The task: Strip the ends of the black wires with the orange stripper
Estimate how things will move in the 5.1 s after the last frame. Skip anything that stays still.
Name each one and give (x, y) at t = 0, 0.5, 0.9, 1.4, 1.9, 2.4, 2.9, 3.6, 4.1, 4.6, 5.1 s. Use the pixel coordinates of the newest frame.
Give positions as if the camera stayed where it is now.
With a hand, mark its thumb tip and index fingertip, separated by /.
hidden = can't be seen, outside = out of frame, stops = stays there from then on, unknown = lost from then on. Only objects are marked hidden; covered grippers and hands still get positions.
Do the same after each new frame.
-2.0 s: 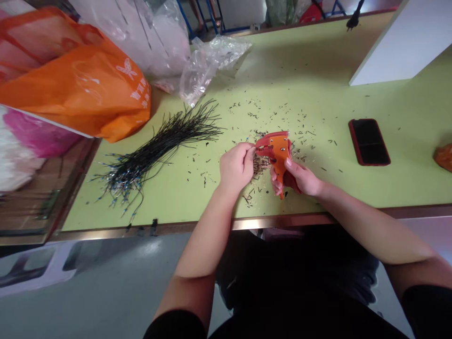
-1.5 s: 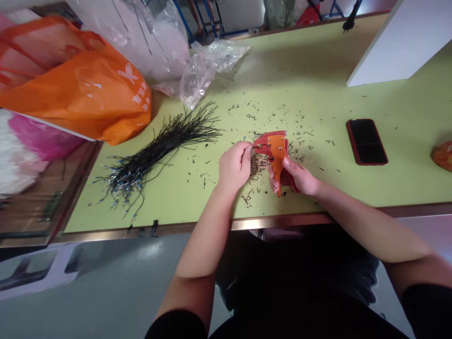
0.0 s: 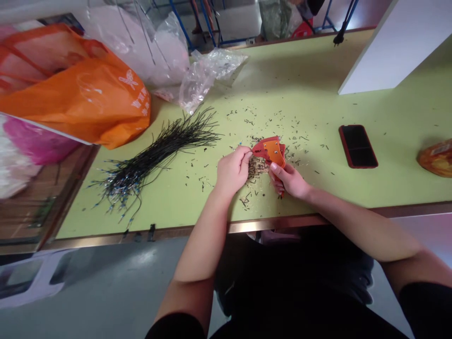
orange wire stripper: (274, 155) (273, 157) (288, 146) (274, 151) (275, 151) (276, 152) (279, 152) (279, 148) (267, 157) (283, 143) (281, 143)
short black wire: (252, 153) (243, 150) (247, 146) (265, 155) (265, 156) (267, 157) (269, 159) (262, 154) (258, 152) (240, 142) (226, 142)
left hand: (249, 153)/(250, 157) (229, 148)/(236, 151) (243, 147)/(246, 148) (260, 157)/(263, 160) (259, 159)/(262, 163) (262, 162)/(264, 165) (264, 163)/(266, 167) (259, 155)/(261, 161) (258, 153)/(261, 158) (238, 143)/(244, 145) (219, 149)/(219, 136)
right hand: (270, 163)/(277, 179) (287, 166)/(276, 177) (292, 153)/(277, 166) (281, 156)/(263, 170) (287, 156)/(259, 170) (279, 158)/(265, 172) (285, 159)/(271, 176) (283, 153)/(271, 171) (268, 169)/(261, 179) (271, 163)/(270, 172) (275, 160)/(271, 171)

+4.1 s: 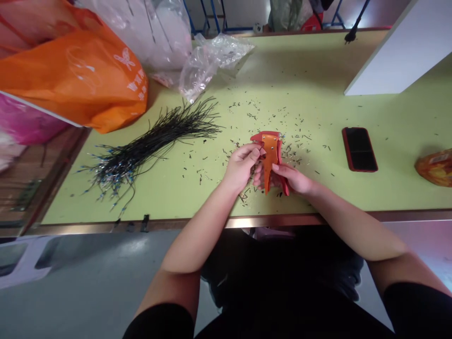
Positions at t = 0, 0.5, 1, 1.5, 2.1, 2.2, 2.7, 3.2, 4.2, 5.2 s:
orange wire stripper: (270, 153) (288, 140) (286, 140) (278, 146) (276, 149) (276, 149) (277, 151) (276, 151) (291, 155) (275, 152)
short black wire: (261, 148) (243, 137) (229, 135) (250, 143) (251, 143) (251, 142) (251, 144) (250, 145) (244, 143) (251, 142)
left hand: (261, 149)/(263, 154) (242, 137)/(246, 140) (221, 142)/(221, 128) (246, 144)/(247, 144) (248, 145)/(251, 144) (248, 145)/(252, 145) (248, 144)/(249, 145) (245, 146)/(249, 148) (234, 140)/(241, 143) (246, 145)/(251, 144)
right hand: (270, 166)/(262, 176) (274, 161)/(272, 170) (279, 158)/(273, 168) (275, 162)/(267, 171) (275, 166)/(266, 177) (275, 166)/(267, 178) (273, 162)/(274, 179) (273, 164)/(276, 181) (294, 174)/(280, 175) (278, 163)/(269, 179)

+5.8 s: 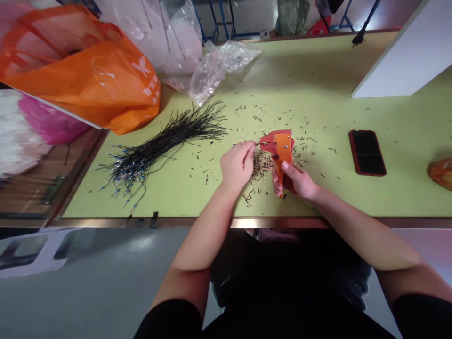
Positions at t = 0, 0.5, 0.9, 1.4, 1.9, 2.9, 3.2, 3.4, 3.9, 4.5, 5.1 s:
orange wire stripper: (282, 152) (282, 153) (351, 146) (290, 148) (286, 147) (292, 149) stops
short black wire: (256, 144) (255, 148) (214, 135) (259, 142) (272, 153) (274, 157) stops
left hand: (252, 147)/(256, 147) (250, 147)/(254, 151) (217, 133)/(224, 137) (254, 147)/(259, 145) (267, 157)/(271, 158) (270, 163)/(275, 164) stops
right hand: (282, 162)/(277, 181) (281, 166)/(281, 184) (319, 164)/(299, 169) (291, 164)/(273, 173) (291, 159)/(269, 168) (297, 161)/(279, 178) (294, 162)/(279, 178) (294, 163)/(280, 179) (302, 160)/(271, 174) (298, 162)/(277, 177) (292, 164)/(280, 180)

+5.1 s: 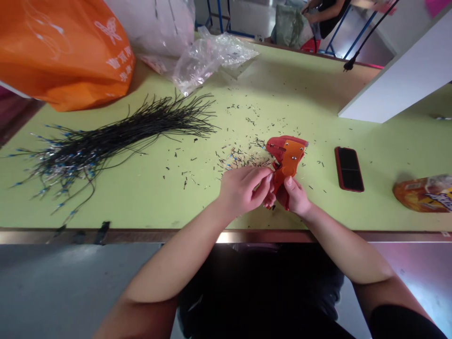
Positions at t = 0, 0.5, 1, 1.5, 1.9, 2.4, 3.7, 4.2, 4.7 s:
orange wire stripper: (290, 162) (298, 156) (282, 163) (281, 164) (279, 166) (279, 167) (270, 169) (267, 171) (266, 173)
short black wire: (273, 169) (271, 166) (252, 151) (254, 152) (252, 155) (252, 154) (246, 165) (247, 171) (243, 172)
left hand: (266, 176)/(270, 177) (263, 171)/(268, 172) (245, 155)/(250, 150) (250, 155)/(249, 155) (251, 155)/(251, 155) (250, 156)/(250, 156) (273, 179)/(270, 162) (282, 194)/(279, 179) (284, 194)/(275, 188)
right hand: (289, 177)/(272, 191) (295, 167)/(281, 185) (296, 170)/(269, 192) (294, 172)/(270, 196) (290, 177)/(270, 199) (287, 179)/(270, 199) (287, 175)/(271, 202) (284, 178)/(269, 206) (287, 178)/(263, 209)

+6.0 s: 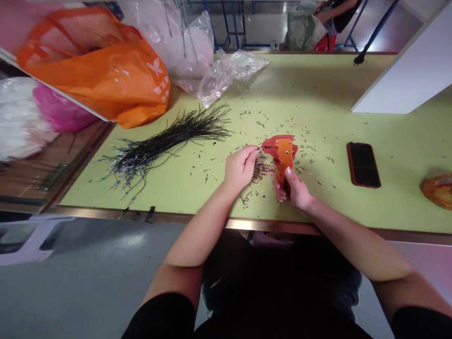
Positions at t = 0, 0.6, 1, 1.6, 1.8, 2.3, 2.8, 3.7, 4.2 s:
orange wire stripper: (284, 157) (324, 141) (290, 156) stops
short black wire: (259, 148) (244, 139) (251, 144) (271, 151) (274, 155) (274, 158) (274, 158) (273, 161) (275, 163)
left hand: (257, 150)/(260, 153) (234, 142)/(240, 141) (244, 149)/(249, 143) (262, 157)/(267, 153) (266, 160)/(271, 157) (268, 162)/(273, 159) (268, 163)/(272, 160) (271, 162)/(273, 165) (272, 165)/(274, 168)
right hand: (287, 167)/(280, 188) (321, 156)/(295, 169) (297, 171)/(270, 178) (295, 169)/(269, 177) (291, 169)/(267, 178) (290, 167)/(270, 179) (285, 166)/(278, 184) (294, 161)/(272, 177) (301, 159)/(270, 173)

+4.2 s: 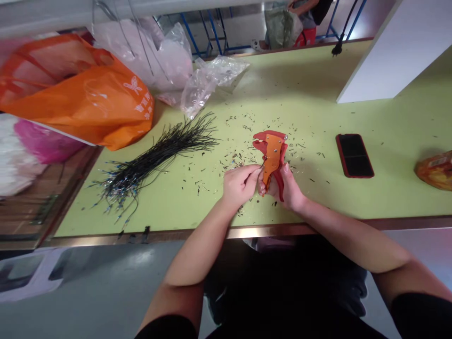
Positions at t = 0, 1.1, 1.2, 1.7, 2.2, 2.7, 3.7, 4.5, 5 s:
orange wire stripper: (273, 155) (269, 155) (270, 156) (274, 155) (277, 150) (272, 158) (267, 164) (262, 166) (263, 166)
short black wire: (262, 167) (258, 163) (260, 165) (259, 164) (260, 165) (239, 150) (242, 157) stops
left hand: (259, 169)/(262, 171) (253, 167)/(259, 172) (254, 167)/(259, 170) (255, 170)/(260, 170) (255, 168)/(259, 169) (233, 159)/(237, 154) (239, 157)/(242, 161) stops
right hand: (285, 161)/(258, 177) (282, 163)/(251, 179) (279, 163)/(253, 179) (275, 168)/(265, 183) (278, 160)/(270, 180) (287, 160)/(265, 188) (275, 171)/(268, 195) (268, 187)/(266, 198) (282, 174)/(249, 190)

